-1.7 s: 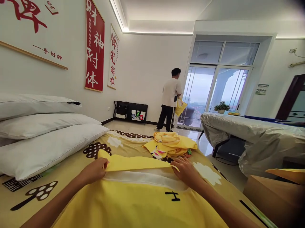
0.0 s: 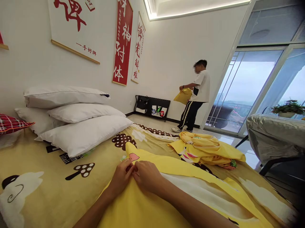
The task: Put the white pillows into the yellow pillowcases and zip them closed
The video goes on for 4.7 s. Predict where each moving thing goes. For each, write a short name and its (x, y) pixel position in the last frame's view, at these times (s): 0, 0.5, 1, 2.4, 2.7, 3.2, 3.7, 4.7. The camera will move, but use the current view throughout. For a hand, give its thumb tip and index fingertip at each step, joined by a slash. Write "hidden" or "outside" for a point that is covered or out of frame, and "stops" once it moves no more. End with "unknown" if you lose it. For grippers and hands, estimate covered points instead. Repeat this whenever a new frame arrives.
pillow in yellow pillowcase: (167, 203) (165, 216) (163, 213) (206, 226) outside (206, 227) (198, 220) (186, 214)
left hand: (136, 164)/(133, 171) (134, 167)/(134, 173) (132, 169)/(136, 170) (143, 158)/(138, 156) (232, 195)/(228, 186) (236, 199)/(232, 201) (232, 198)/(229, 197) (141, 174)/(142, 176)
right hand: (136, 172)/(137, 173) (135, 169)/(138, 172) (138, 166)/(139, 172) (257, 203)/(262, 212) (250, 200)/(256, 208) (264, 211)/(265, 217) outside/(271, 227) outside

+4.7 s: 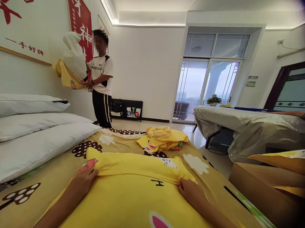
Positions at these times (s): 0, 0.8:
pillow in yellow pillowcase: (133, 196) (132, 180)
left hand: (94, 176)/(97, 178) (116, 161)/(117, 161)
right hand: (181, 185)/(182, 190) (152, 165)/(150, 163)

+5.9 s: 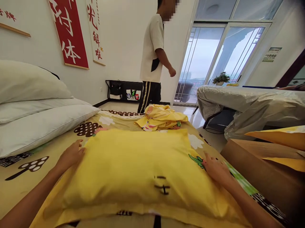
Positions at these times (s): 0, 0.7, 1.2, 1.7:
left hand: (87, 143)/(85, 138) (99, 172)/(100, 157) (137, 158)/(142, 147) (79, 163)/(84, 145)
right hand: (203, 157)/(204, 151) (193, 182)/(192, 167) (147, 161)/(148, 146) (197, 158)/(197, 148)

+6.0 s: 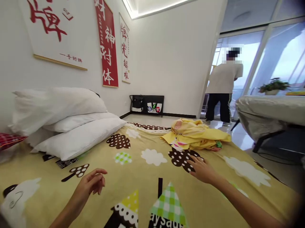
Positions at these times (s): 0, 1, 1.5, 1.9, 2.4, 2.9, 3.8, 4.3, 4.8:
yellow printed pillowcase: (195, 130) (191, 127) (225, 123) outside hidden outside (301, 215) (302, 220) outside
crumpled yellow pillowcase: hidden hidden hidden (185, 183) (187, 184) (165, 167) (199, 125) (196, 128) (196, 128)
right hand: (193, 172)/(187, 163) (198, 128)/(200, 129) (255, 71)/(248, 79) (296, 59)/(270, 77) unknown

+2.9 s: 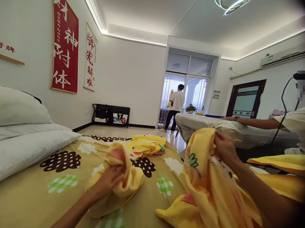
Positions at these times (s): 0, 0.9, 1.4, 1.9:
yellow printed pillowcase: (212, 187) (190, 186) (191, 189) (203, 201)
crumpled yellow pillowcase: (117, 179) (148, 135) (148, 138) (148, 138)
left hand: (119, 181)/(124, 172) (146, 130)/(148, 126) (151, 174)/(154, 170) outside
right hand: (203, 138)/(197, 141) (189, 192)/(183, 184) (189, 191)/(183, 185) (191, 161)/(191, 166)

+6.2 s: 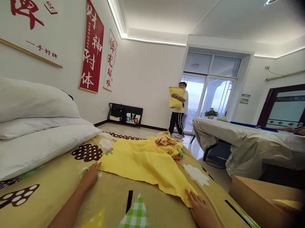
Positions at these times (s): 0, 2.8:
yellow printed pillowcase: (143, 165) (162, 195)
left hand: (93, 173)/(100, 163) (110, 153)/(109, 155)
right hand: (196, 210)/(183, 194) (204, 171)/(208, 171)

